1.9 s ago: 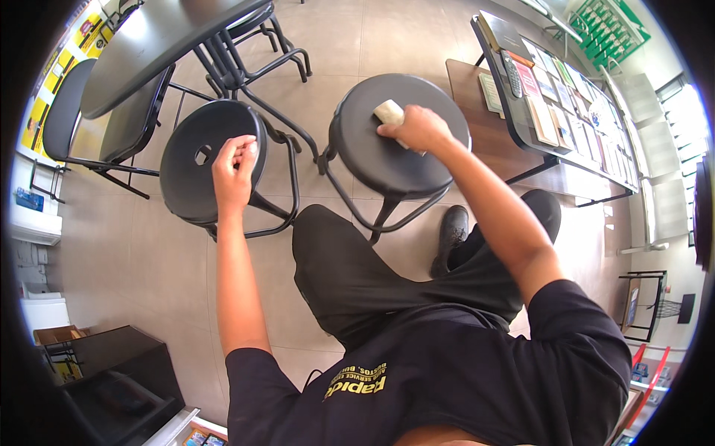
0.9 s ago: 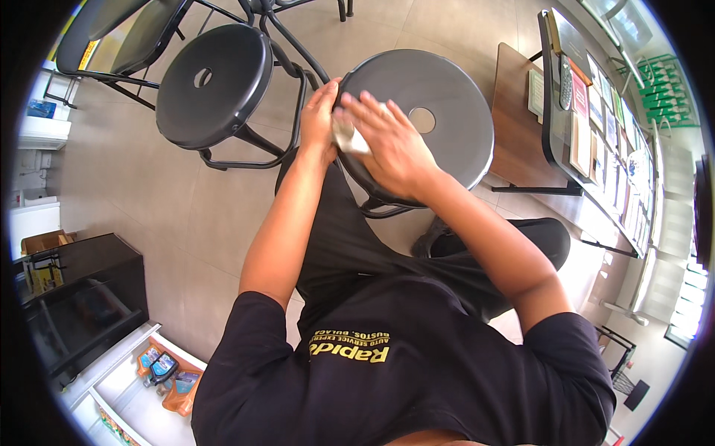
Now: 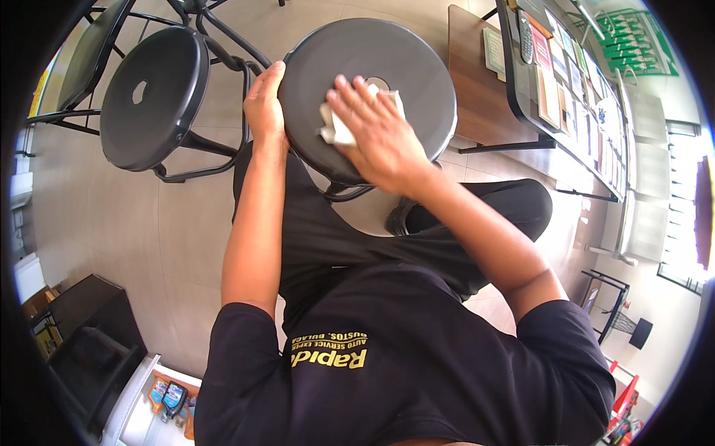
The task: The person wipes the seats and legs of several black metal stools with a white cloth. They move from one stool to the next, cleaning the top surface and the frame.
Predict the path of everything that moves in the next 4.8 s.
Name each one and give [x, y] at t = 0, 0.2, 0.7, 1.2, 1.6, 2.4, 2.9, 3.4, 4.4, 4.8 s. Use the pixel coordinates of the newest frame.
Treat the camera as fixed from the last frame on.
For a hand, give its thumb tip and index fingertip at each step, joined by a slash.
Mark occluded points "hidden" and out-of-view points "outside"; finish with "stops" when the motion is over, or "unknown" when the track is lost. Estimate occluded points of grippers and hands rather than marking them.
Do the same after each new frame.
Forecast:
black round metal stool: [371, 100] [373, 102] [365, 104] [359, 103] [378, 90] [378, 90] [360, 98] [367, 90] [357, 93] [361, 93]
white cloth: [349, 120] [382, 159] [410, 65] [277, 242] [411, 118] [410, 104] [398, 41] [301, 72] [383, 101] [377, 47]
left hand: [278, 64]/[284, 64] [284, 63]/[289, 64] [286, 66]/[281, 64] [279, 68]/[276, 66] [328, 90]/[332, 61] [384, 56]/[387, 61] [279, 61]/[273, 55] [263, 63]/[257, 50] [282, 74]/[273, 55] [294, 69]/[275, 50]
right hand: [341, 142]/[337, 92] [383, 170]/[369, 135] [409, 88]/[405, 53] [296, 245]/[283, 204] [431, 96]/[396, 87] [400, 108]/[407, 78] [385, 47]/[404, 24] [291, 94]/[282, 71] [393, 91]/[371, 86] [387, 72]/[375, 53]

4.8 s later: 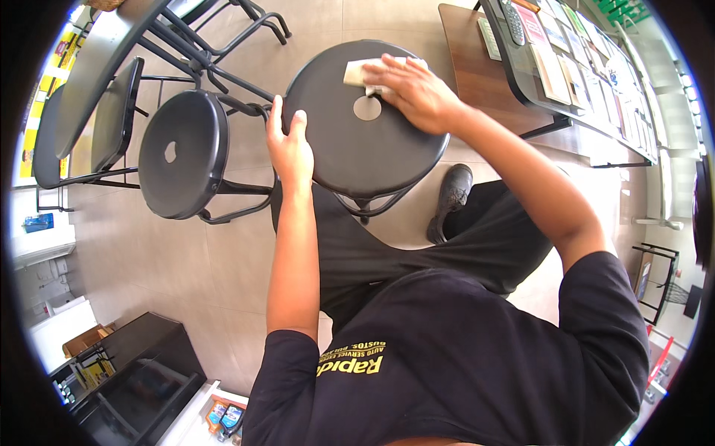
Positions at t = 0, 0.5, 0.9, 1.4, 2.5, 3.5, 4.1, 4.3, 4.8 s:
black round metal stool: [365, 119] [365, 119] [366, 120] [357, 118] [376, 114] [369, 117] [373, 69] [371, 62] [362, 61]
white cloth: [366, 74] [439, 33] [425, 134] [394, 146] [371, 37] [304, 171] [306, 93] [301, 77] [327, 104]
left hand: [299, 112]/[279, 98] [295, 110]/[276, 97] [296, 112]/[277, 99] [295, 119]/[279, 93] [375, 43]/[364, 41] [312, 162]/[305, 152] [312, 90]/[310, 87] [310, 75]/[304, 76] [347, 98]/[309, 94]
right hand: [382, 94]/[366, 79] [448, 47]/[441, 44] [433, 162]/[427, 138] [419, 127]/[397, 122] [405, 67]/[407, 41] [405, 59]/[415, 47] [412, 10]/[417, 26] [413, 6]/[416, 20] [402, 10]/[418, 19]

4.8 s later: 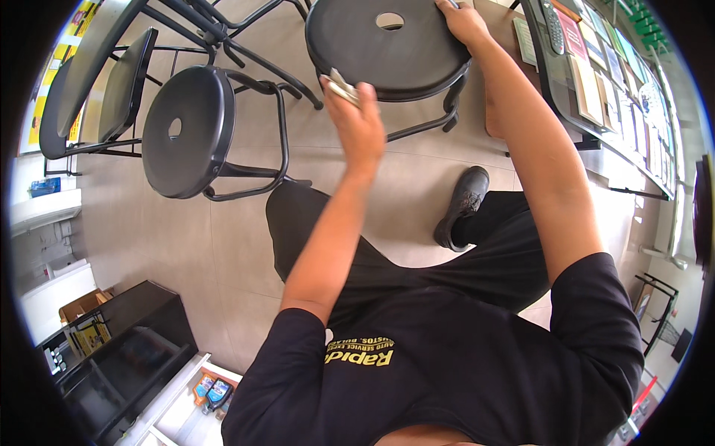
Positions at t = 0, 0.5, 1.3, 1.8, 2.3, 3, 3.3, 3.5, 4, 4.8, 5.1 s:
black round metal stool: [389, 47] [398, 50] [412, 56] [400, 44] [391, 51] [404, 45] [398, 47] [404, 53] [404, 50] [396, 61] [399, 61]
white cloth: [345, 89] [362, 98] [372, 111] [364, 125] [368, 135] [348, 127] [326, 65] [327, 60] [335, 94] [316, 71] [332, 99]
left hand: [367, 85]/[327, 77] [380, 105]/[335, 85] [377, 103]/[363, 102] [373, 122]/[362, 118] [341, 110]/[355, 111] [354, 129]/[356, 114] [334, 62]/[313, 56] [337, 67]/[319, 64] [340, 91]/[328, 101] [336, 69]/[317, 72] [337, 98]/[330, 101]
right hand: outside/[454, 11] outside/[459, 8] outside/[463, 7] outside/[462, 5] outside/[460, 7] outside/[470, 7] outside/[462, 3] outside/[470, 7] outside/[468, 8] outside/[469, 3] outside/[477, 1]

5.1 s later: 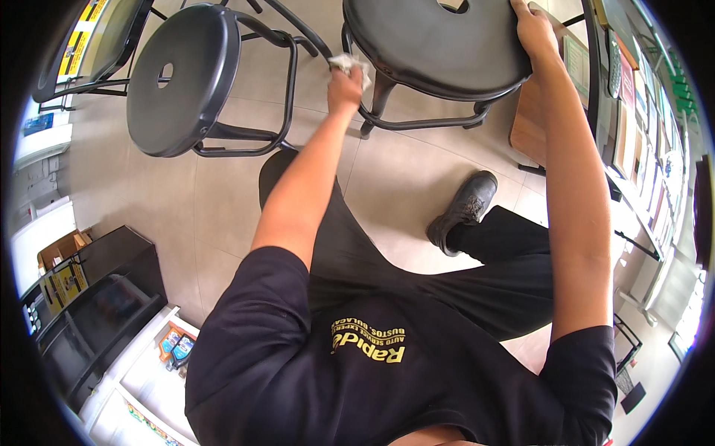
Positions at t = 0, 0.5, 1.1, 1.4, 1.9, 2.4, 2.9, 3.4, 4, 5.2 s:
white cloth: [350, 67] [355, 116] [399, 155] [386, 175] [407, 150] [386, 125] [388, 127] [438, 121] [432, 123] [369, 145]
left hand: [356, 67]/[346, 68] [359, 115]/[355, 114] [402, 145]/[402, 147] [393, 166]/[386, 165] [390, 103]/[373, 110] [423, 12]/outside [421, 21]/[433, 4] [422, 15]/[430, 0] [414, 13]/[427, 0] [411, 12]/[425, 0]
right hand: outside/[538, 7] outside/[516, 8] outside/[514, 3] [517, 81]/[514, 89] [421, 169]/[426, 138] [394, 146]/[392, 120] [399, 130]/[395, 121] [452, 126]/[449, 107] [447, 131]/[434, 110] [369, 141]/[366, 136]

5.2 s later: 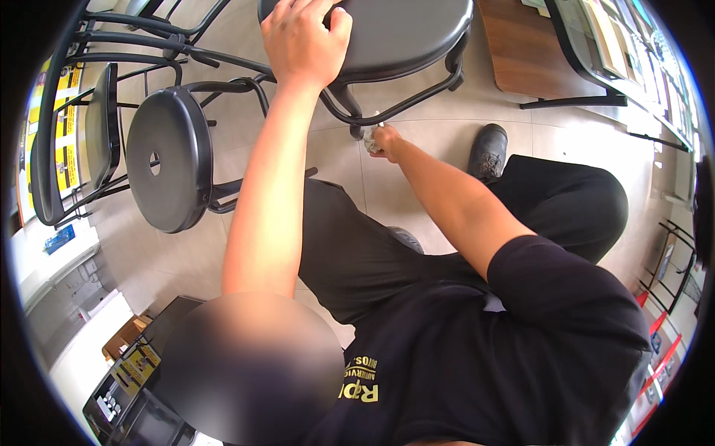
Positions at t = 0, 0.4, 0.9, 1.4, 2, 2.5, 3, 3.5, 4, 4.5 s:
black round metal stool: [374, 36] [376, 29] [375, 36] [372, 32] [376, 11] [374, 3] [375, 4] [379, 3] [361, 2] outside
white cloth: [372, 140] [362, 142] [366, 136] [350, 145] [412, 113] [445, 91] [454, 72] [445, 91] [444, 59] [443, 43]
left hand: [335, 8]/outside [335, 10]/outside [330, 8]/outside [321, 12]/outside [320, 14]/outside [317, 17]/outside [313, 14]/outside [314, 15]/outside [305, 20]/outside [311, 5]/outside
right hand: [370, 137]/[366, 133] [354, 146]/[355, 135] [359, 140]/[368, 132] [345, 144]/[353, 134] [409, 113]/[406, 103] [445, 91]/[444, 80] [455, 70]/[442, 63] [441, 91]/[452, 86] [445, 65]/[440, 51] [442, 53]/[434, 43]

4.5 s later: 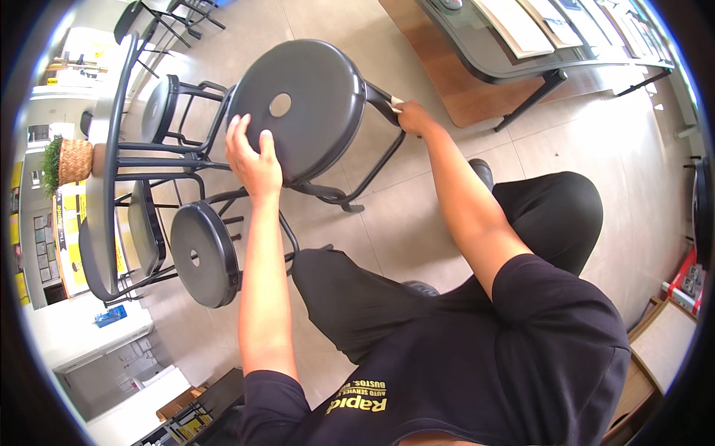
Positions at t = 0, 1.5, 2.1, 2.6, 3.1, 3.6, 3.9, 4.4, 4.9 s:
black round metal stool: [297, 113] [304, 114] [317, 118] [324, 118] [322, 131] [319, 134] [317, 134] [325, 127] [327, 122]
white cloth: [397, 106] [364, 139] [402, 95] [402, 159] [410, 101] [411, 159] [403, 174] [389, 197] [413, 177]
left hand: [265, 133]/[246, 116] [245, 71]/[248, 81] [271, 66]/[259, 55] [278, 60]/[261, 54] [273, 57]/[261, 52] [270, 57]/[260, 53] [271, 58]/[261, 53] stops
right hand: [398, 116]/[390, 109] [361, 136]/[354, 142] [397, 114]/[396, 107] [394, 184]/[397, 175] [406, 110]/[413, 93] [407, 166]/[406, 157] [402, 173]/[400, 164] [391, 210]/[402, 182] [416, 178]/[423, 165]

